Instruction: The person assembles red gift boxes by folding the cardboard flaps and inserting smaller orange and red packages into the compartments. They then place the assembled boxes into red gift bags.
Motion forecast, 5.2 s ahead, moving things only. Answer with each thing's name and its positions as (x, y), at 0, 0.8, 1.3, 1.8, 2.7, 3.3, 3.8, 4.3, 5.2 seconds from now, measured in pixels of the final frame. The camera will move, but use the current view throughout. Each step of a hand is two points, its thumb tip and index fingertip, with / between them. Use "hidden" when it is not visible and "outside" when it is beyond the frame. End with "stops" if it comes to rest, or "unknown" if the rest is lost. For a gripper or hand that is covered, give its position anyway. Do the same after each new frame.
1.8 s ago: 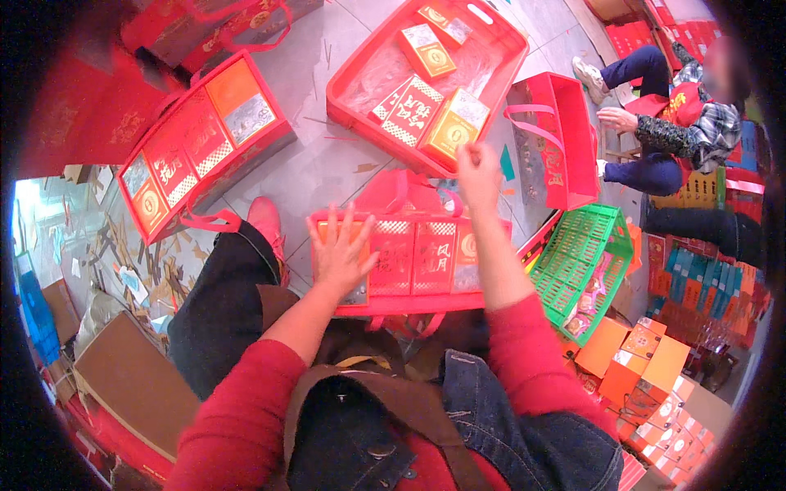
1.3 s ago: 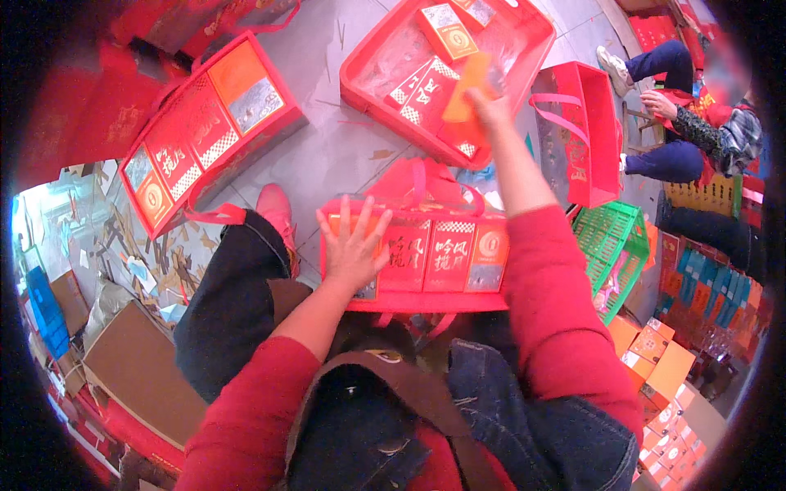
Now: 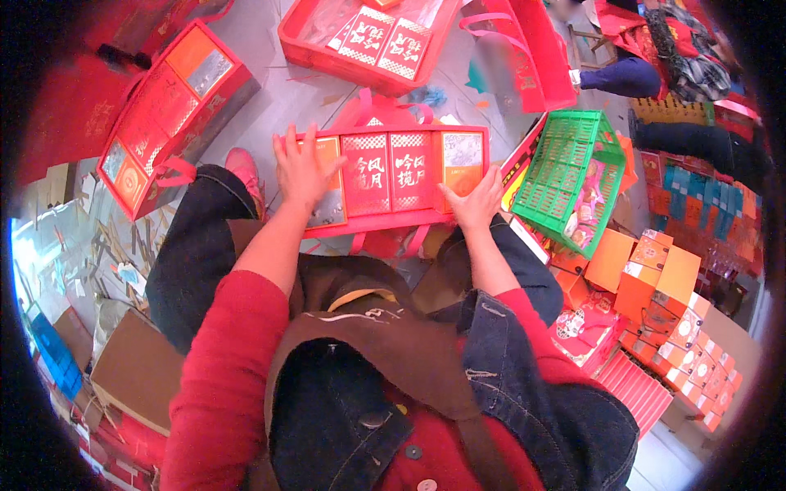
red gift bag with pink handles: (387, 179) (385, 172) (389, 172) (388, 172) (389, 167) (363, 147) (352, 142) (375, 172) (367, 167)
red box with white characters: (366, 36) (366, 36) (366, 36) (366, 36) (366, 36) (360, 41) (358, 47) (419, 118) (370, 172)
left hand: (342, 162)/(311, 120) (347, 205)/(298, 165) (347, 205)/(301, 165) (346, 203)/(299, 163) (347, 205)/(303, 164) (377, 200)/(387, 161) (383, 212)/(390, 176) (381, 288)/(380, 273) (395, 268)/(392, 249)
right hand: (443, 185)/(495, 163) (439, 177)/(484, 165) (439, 172)/(467, 164) (474, 178)/(440, 171) (443, 201)/(440, 186) (376, 49)/(366, 19) (367, 45)/(346, 46) (443, 133)/(452, 90) (379, 88)/(401, 107)

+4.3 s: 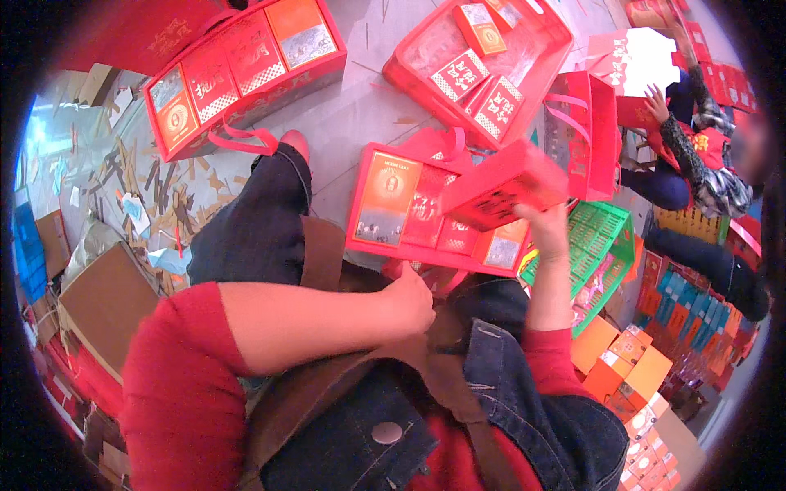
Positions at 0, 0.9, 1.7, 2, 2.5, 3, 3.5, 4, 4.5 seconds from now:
red gift bag with pink handles: (440, 215) (436, 210) (437, 212) (439, 212) (442, 209) (438, 209) (442, 204) (439, 198) (367, 48)
red box with white characters: (504, 187) (428, 209) stops
red box with white characters: (497, 107) (497, 107) (501, 73) (501, 212) (471, 245) (466, 234) (479, 232) (205, 6) (205, 6)
left hand: (412, 322)/(412, 307) (434, 309)/(434, 290) (436, 294)/(445, 268) (430, 306)/(440, 284) (435, 302)/(437, 283) (434, 294)/(431, 282) (417, 277)/(420, 263) (375, 210)/(361, 185) (200, 173)/(194, 138)
right hand: (516, 205)/(534, 168) (468, 136)/(475, 159) (498, 93)/(522, 62) (517, 221)/(491, 203) (493, 224)/(517, 187) (464, 195)/(487, 180) (478, 189)/(509, 175) (515, 238)/(507, 232) (566, 117)/(548, 104)

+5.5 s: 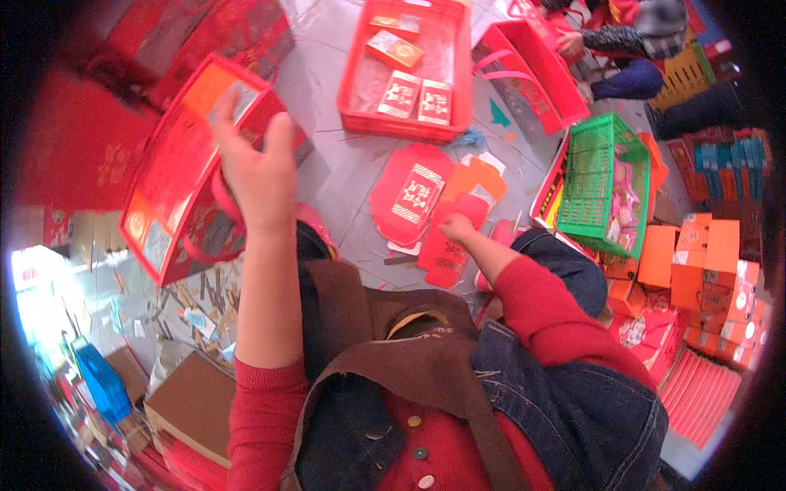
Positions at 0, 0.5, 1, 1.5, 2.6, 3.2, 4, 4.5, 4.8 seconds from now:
narrow flat red carton: (451, 239) (445, 249) (441, 240) (437, 237) (436, 255) stops
red folding carton with white flaps: (411, 194) (411, 194) (411, 194) (411, 194) (542, 216) (544, 302) (503, 142) (534, 166) (538, 183)
left hand: (280, 115)/(238, 94) (395, 118)/(380, 100) (399, 127)/(389, 107) (396, 146)/(389, 128) (504, 180)/(487, 155) (520, 300)/(524, 287) (511, 155)/(494, 110) (539, 168)/(513, 101) (550, 170)/(528, 106)
right hand: (435, 223)/(439, 221) (451, 230)/(466, 236) (458, 229)/(476, 240) (418, 231)/(464, 232) (574, 229)/(572, 215) (566, 315)/(582, 302) (591, 126)/(620, 109) (562, 148)/(571, 114) (568, 164)/(570, 133)

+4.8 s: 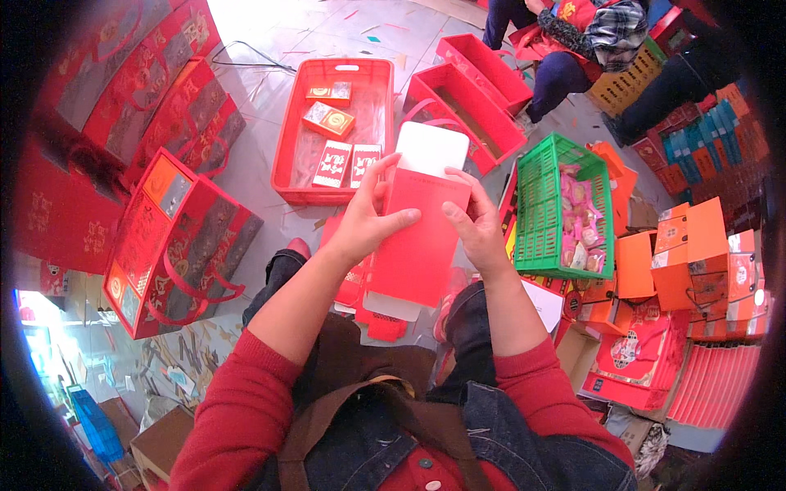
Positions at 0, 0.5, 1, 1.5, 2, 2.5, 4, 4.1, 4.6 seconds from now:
red folding carton with white flaps: (418, 231) (425, 252) (412, 265) (410, 268) (410, 272) (405, 274) (407, 259) (406, 258) (400, 267)
left hand: (420, 215)/(397, 156) (425, 217)/(416, 191) (431, 232)/(419, 190) (431, 237)/(434, 185) (428, 234)/(432, 191) (422, 231)/(428, 192) (428, 218)/(427, 171) (426, 217)/(426, 171) (427, 222)/(436, 186)
right hand: (446, 204)/(450, 169) (469, 191)/(467, 184) (453, 212)/(440, 197) (449, 221)/(445, 197) (441, 221)/(438, 205) (437, 220)/(431, 209) (449, 206)/(443, 190) (450, 208)/(443, 189) (443, 215)/(442, 201)

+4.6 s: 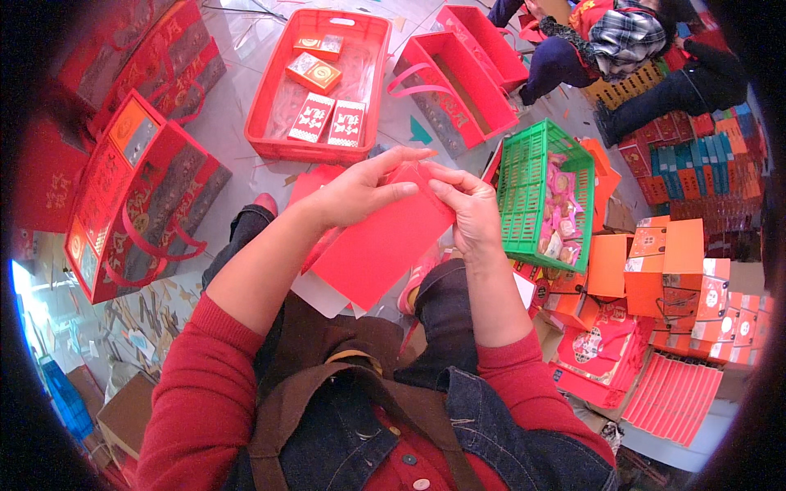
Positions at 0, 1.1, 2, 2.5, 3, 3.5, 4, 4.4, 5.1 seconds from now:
red folding carton with white flaps: (381, 236) (373, 224) (387, 226) (373, 230) (366, 229) (363, 227) (385, 218) (389, 220) (370, 232)
left hand: (416, 189)/(429, 151) (397, 154)/(402, 141) (407, 166)/(411, 145) (402, 166)/(407, 154) (395, 163)/(403, 151) (390, 156)/(393, 146) (400, 158)/(402, 134) (405, 166)/(407, 135) (403, 174)/(404, 137)
right hand: (432, 184)/(432, 168) (448, 172)/(436, 156) (455, 169)/(443, 158) (438, 178)/(439, 181) (445, 186)/(440, 180) (433, 175)/(428, 177) (440, 175)/(446, 151) (444, 172)/(441, 149) (429, 184)/(430, 180)

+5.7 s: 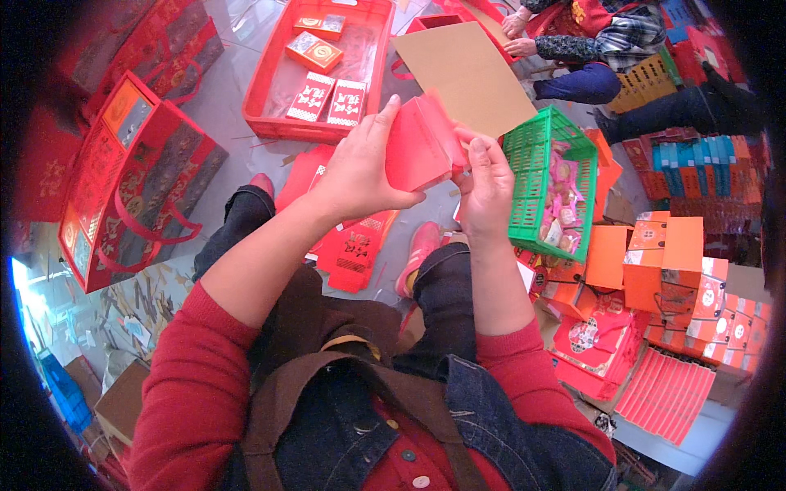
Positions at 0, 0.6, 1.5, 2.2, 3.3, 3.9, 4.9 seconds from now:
red folding carton with white flaps: (411, 150) (410, 156) (385, 172) (388, 184) (405, 165) (397, 217) (326, 174)
left hand: (416, 195)/(390, 99) (408, 201)/(399, 107) (397, 205)/(411, 115) (398, 215)/(412, 138) (421, 191)/(405, 114) (415, 156)/(419, 134) (321, 108)/(339, 113)
right hand: (460, 146)/(458, 131) (445, 162)/(450, 131) (442, 155)/(441, 124) (434, 151)/(428, 129) (412, 165)/(436, 127) (442, 159)/(434, 143) (506, 308)/(501, 308)

